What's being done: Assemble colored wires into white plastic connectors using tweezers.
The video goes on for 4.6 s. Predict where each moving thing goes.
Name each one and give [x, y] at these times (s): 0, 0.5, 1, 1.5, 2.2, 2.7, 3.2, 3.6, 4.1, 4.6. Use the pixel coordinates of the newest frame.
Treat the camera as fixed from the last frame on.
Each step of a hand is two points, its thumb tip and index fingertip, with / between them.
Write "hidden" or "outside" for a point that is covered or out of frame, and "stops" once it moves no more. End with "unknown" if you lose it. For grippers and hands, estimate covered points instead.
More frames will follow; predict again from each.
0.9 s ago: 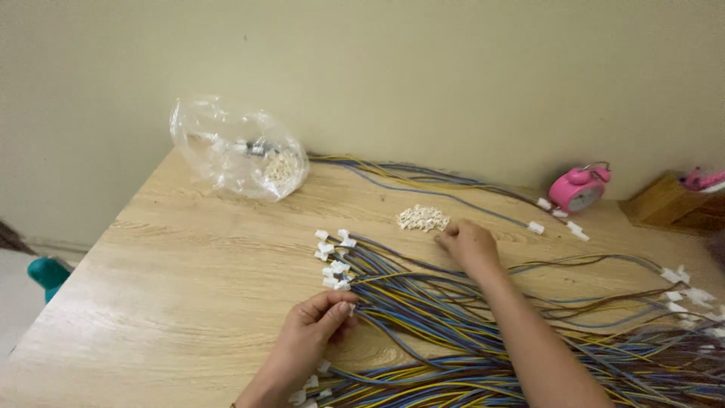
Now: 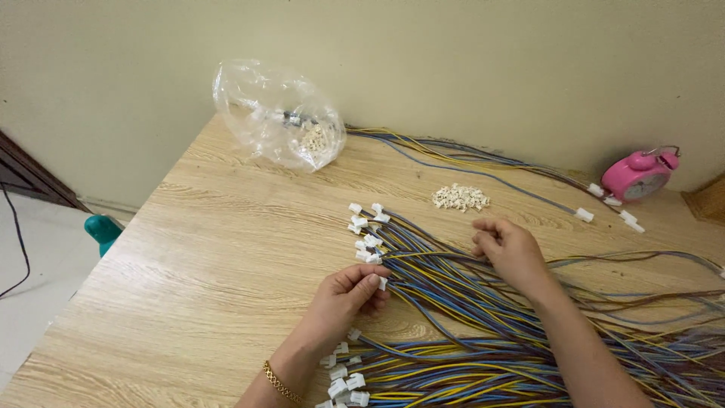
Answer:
colored wire harness with white connector: [383, 283] [390, 286] [397, 292] [393, 289] [398, 286] [401, 290] stops
tiny white plastic clip: [446, 266] [424, 303] [425, 307] [422, 306] [419, 305] [419, 310] [420, 292] hidden hidden hidden
left hand: [375, 278]/[388, 275] [385, 279]/[397, 281] [396, 283]/[403, 283] [388, 277]/[398, 278] [393, 282]/[395, 278] [396, 283]/[395, 281] [400, 289]/[403, 288] stops
right hand: [478, 235]/[477, 227] [427, 308]/[415, 297] [428, 300]/[421, 294] [425, 318]/[419, 310] [420, 311]/[412, 298] [421, 318]/[412, 304] [425, 296]/[414, 286] [419, 294]/[412, 282] [415, 299]/[405, 291] [415, 297]/[406, 293]

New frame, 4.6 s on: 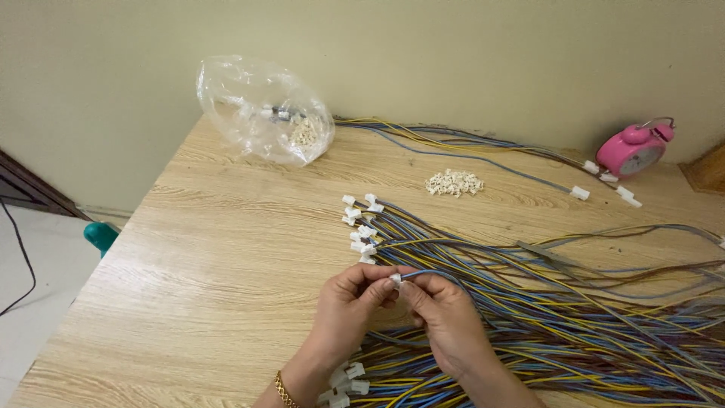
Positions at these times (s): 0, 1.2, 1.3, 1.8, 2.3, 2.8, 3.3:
right hand: [406, 285]/[397, 282] [409, 288]/[403, 287] [408, 287]/[401, 285] [409, 287]/[403, 280] [409, 284]/[401, 282] [411, 288]/[405, 285] [415, 298]/[407, 284]

